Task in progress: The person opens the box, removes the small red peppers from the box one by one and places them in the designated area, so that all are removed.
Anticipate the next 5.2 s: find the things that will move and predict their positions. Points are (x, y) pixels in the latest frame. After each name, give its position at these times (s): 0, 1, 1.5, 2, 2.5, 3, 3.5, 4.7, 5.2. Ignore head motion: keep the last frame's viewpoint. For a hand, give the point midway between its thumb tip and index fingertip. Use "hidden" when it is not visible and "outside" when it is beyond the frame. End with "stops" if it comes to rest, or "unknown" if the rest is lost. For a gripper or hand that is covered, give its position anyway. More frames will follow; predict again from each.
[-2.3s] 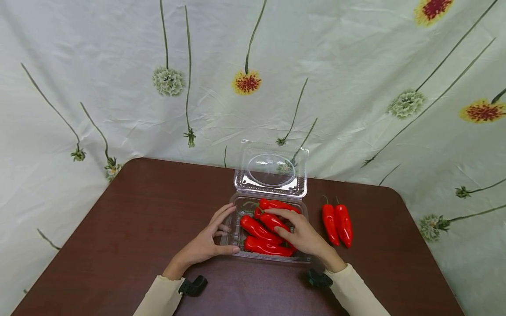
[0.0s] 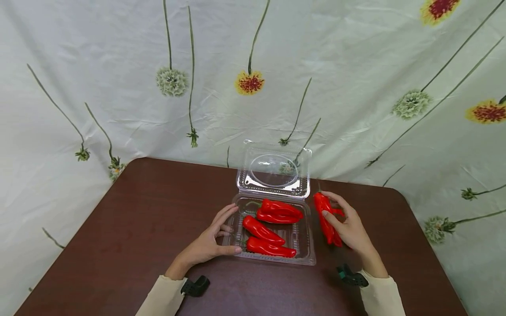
small red pepper: (326, 218) (362, 218) (364, 226) (362, 227) stops
right hand: (312, 202) (351, 204) (351, 210) (349, 212) (347, 213) (348, 212) (348, 212) (339, 203) (313, 202)

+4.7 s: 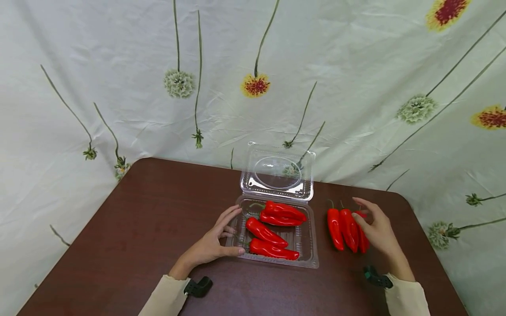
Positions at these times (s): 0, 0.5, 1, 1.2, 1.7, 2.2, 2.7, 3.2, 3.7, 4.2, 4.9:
small red pepper: (286, 211) (286, 211) (286, 211) (286, 211) (284, 209) (284, 210) (284, 211) (284, 210) (290, 207) (299, 206) (325, 210)
right hand: (343, 206) (317, 204) (292, 205) (283, 206) (267, 207) (266, 208) (265, 208) (267, 205) (273, 200) (280, 199) (304, 199)

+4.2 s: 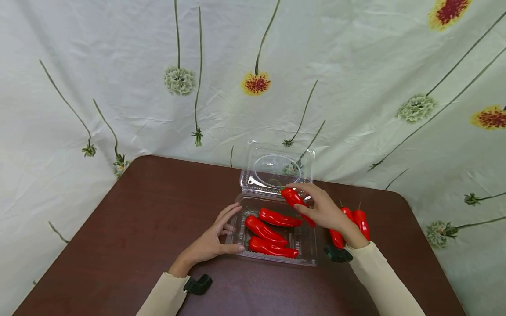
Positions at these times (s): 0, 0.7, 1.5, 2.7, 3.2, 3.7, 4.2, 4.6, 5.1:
small red pepper: (299, 205) (324, 209) (355, 217) (378, 232) stops
right hand: (280, 197) (304, 197) (339, 204) (367, 216) (364, 216) (363, 215) (362, 215) (365, 217) (366, 216)

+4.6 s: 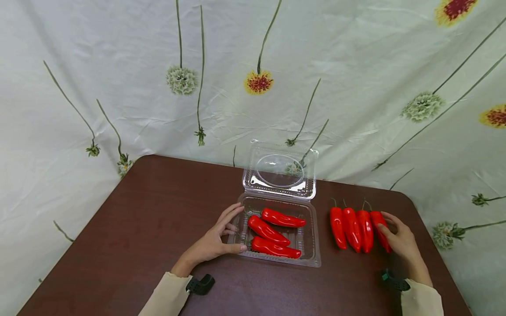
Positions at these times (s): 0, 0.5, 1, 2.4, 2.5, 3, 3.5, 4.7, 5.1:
right hand: (369, 217) (371, 217) (372, 215) (353, 206) (350, 205) (326, 207) (299, 214) (264, 234) (262, 237)

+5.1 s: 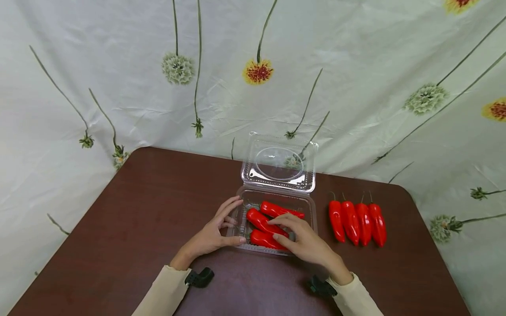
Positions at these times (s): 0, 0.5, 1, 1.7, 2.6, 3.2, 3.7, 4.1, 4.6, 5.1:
small red pepper: (273, 241) (273, 241) (273, 241) (273, 240) (274, 237) (282, 226) (304, 225) (318, 233) (336, 235) (355, 246)
right hand: (261, 231) (259, 232) (257, 235) (254, 237) (255, 234) (267, 223) (287, 219) (305, 222) (321, 223) (337, 231)

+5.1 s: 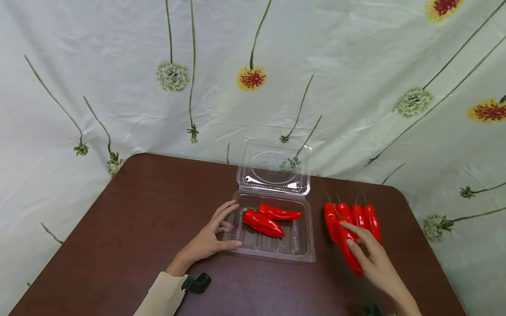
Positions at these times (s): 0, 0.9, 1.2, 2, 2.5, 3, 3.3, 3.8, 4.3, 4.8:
small red pepper: (349, 247) (371, 274) (369, 277) stops
right hand: (332, 232) (350, 257) (349, 259) (347, 259) (349, 259) (351, 259) (354, 253) (342, 244) (315, 237) (281, 235)

